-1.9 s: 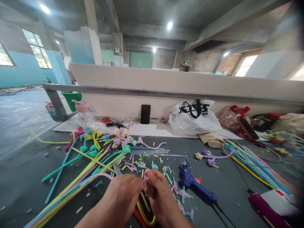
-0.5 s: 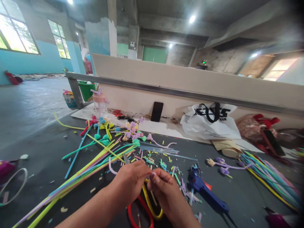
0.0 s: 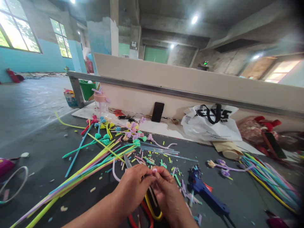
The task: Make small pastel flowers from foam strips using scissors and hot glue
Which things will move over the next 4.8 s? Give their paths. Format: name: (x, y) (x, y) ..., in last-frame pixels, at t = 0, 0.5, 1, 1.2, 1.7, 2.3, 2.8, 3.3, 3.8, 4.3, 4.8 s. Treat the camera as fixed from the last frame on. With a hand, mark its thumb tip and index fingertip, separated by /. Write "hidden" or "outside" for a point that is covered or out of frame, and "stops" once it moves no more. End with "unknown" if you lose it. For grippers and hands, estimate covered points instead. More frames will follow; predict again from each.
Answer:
lilac foam strip: (115, 175) (115, 175) (114, 175) (111, 174) (108, 173) (109, 174) (112, 172) (113, 173) (113, 170) (116, 170) (113, 172)
left hand: (153, 176)/(153, 182) (152, 172)/(154, 180) (149, 171)/(145, 180) (147, 175)/(144, 184) (141, 180)/(144, 185) (147, 177)/(146, 183) (147, 175)/(146, 182) (148, 175)/(147, 183) (147, 179)/(148, 184) (147, 182)/(146, 191) (143, 183)/(141, 191)
right hand: (156, 174)/(157, 172) (158, 175)/(156, 169) (154, 177)/(148, 168) (153, 179)/(147, 171) (150, 179)/(149, 183) (149, 181)/(152, 178) (152, 181)/(147, 182) (151, 179)/(151, 191) (150, 178)/(147, 189) (151, 182)/(151, 192) (154, 186)/(151, 193)

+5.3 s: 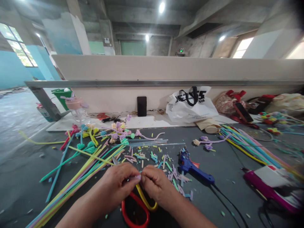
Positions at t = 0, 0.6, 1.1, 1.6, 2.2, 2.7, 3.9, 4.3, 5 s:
lilac foam strip: (138, 177) (97, 185) (102, 181) (139, 175) (97, 181) (134, 161) (145, 155) (154, 158) (179, 191)
left hand: (137, 178)/(139, 183) (134, 178)/(133, 189) (134, 182)/(133, 192) (136, 179)/(137, 183) (137, 176)/(139, 179) (139, 172)/(140, 177) (116, 153)/(123, 141) (131, 174)/(137, 170) outside
right hand: (142, 176)/(149, 188) (142, 179)/(144, 185) (143, 183)/(144, 186) (141, 175)/(141, 183) (143, 175)/(144, 185) (145, 173)/(147, 183) (169, 169)/(174, 183) (177, 150)/(178, 161) (157, 158)/(161, 166)

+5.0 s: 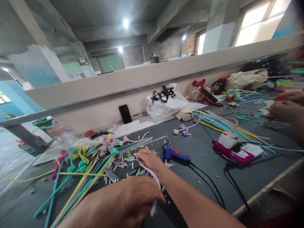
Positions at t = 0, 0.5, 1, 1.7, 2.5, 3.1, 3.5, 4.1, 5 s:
lilac foam strip: (152, 174) (142, 177) (146, 166) (122, 165) (128, 165) (135, 164) (135, 163) (134, 164) (127, 167)
left hand: (150, 208)/(169, 213) (136, 146)/(138, 151) (127, 164)/(134, 154) (126, 163)/(134, 162) (127, 163)/(132, 157) (127, 165)/(131, 159) (124, 171)/(129, 171) (128, 204)/(129, 205) (129, 167)/(126, 169)
right hand: (138, 155)/(142, 160) (136, 170)/(133, 174) (138, 158)/(136, 159) (132, 161)/(129, 167) (132, 158)/(130, 162) (134, 157)/(133, 158) (134, 161)/(135, 158) (138, 155)/(140, 154) (128, 163)/(127, 169)

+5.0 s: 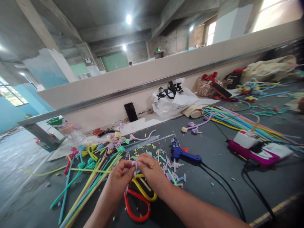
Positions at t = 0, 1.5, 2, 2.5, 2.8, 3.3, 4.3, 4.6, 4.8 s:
lilac foam strip: (134, 166) (129, 171) (119, 190) (131, 168) (129, 170) (131, 168) (122, 206) stops
left hand: (137, 166)/(134, 168) (129, 176)/(127, 184) (116, 181)/(118, 162) (130, 169)/(134, 172) (126, 173)/(131, 177) (128, 172)/(131, 175) (132, 171)/(130, 180) (132, 173)/(130, 180) (130, 175)/(128, 180)
right hand: (136, 162)/(135, 168) (137, 169)/(136, 170) (133, 170)/(134, 174) (133, 167)/(134, 170) (131, 171)/(133, 174) (131, 168)/(134, 172) (137, 170)/(134, 172) (138, 170)/(136, 173) (142, 165)/(139, 168)

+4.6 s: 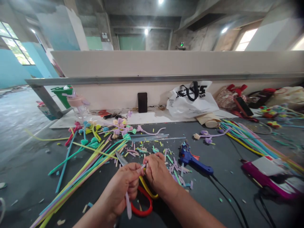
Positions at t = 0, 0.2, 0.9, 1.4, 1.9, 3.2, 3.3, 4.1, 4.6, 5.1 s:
lilac foam strip: (127, 197) (127, 198) (142, 164) (142, 169) (142, 170) (143, 169) (144, 172) (143, 185) (151, 159) (152, 161)
left hand: (144, 168)/(139, 174) (142, 170)/(138, 174) (137, 172)/(141, 173) (135, 175)/(140, 179) (137, 176)/(140, 182) (134, 191)/(130, 201) (134, 199)/(131, 206) (157, 155)/(151, 163) (152, 156)/(148, 164) (155, 159)/(149, 168)
right hand: (147, 166)/(144, 167) (151, 162)/(148, 163) (148, 157)/(142, 156) (145, 167)/(146, 174) (146, 168)/(145, 174) (159, 147)/(159, 154) (158, 149)/(159, 156) (160, 148)/(157, 158) (155, 155)/(152, 155) (156, 158)/(154, 157)

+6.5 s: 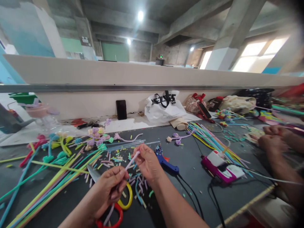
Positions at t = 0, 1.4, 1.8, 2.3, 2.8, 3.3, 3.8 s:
lilac foam strip: (127, 167) (124, 188) (108, 208) (110, 185) (111, 179) (99, 213) (94, 225)
scissors with red and yellow handles: hidden (97, 190) (97, 178) stops
left hand: (125, 170)/(126, 179) (116, 204)/(118, 210) (122, 175)/(121, 182) unknown
right hand: (141, 148)/(140, 151) (138, 150)/(137, 153) (117, 172)/(117, 173) (112, 183)/(114, 189) (114, 174)/(116, 180) (134, 151)/(132, 152) (143, 183)/(140, 184)

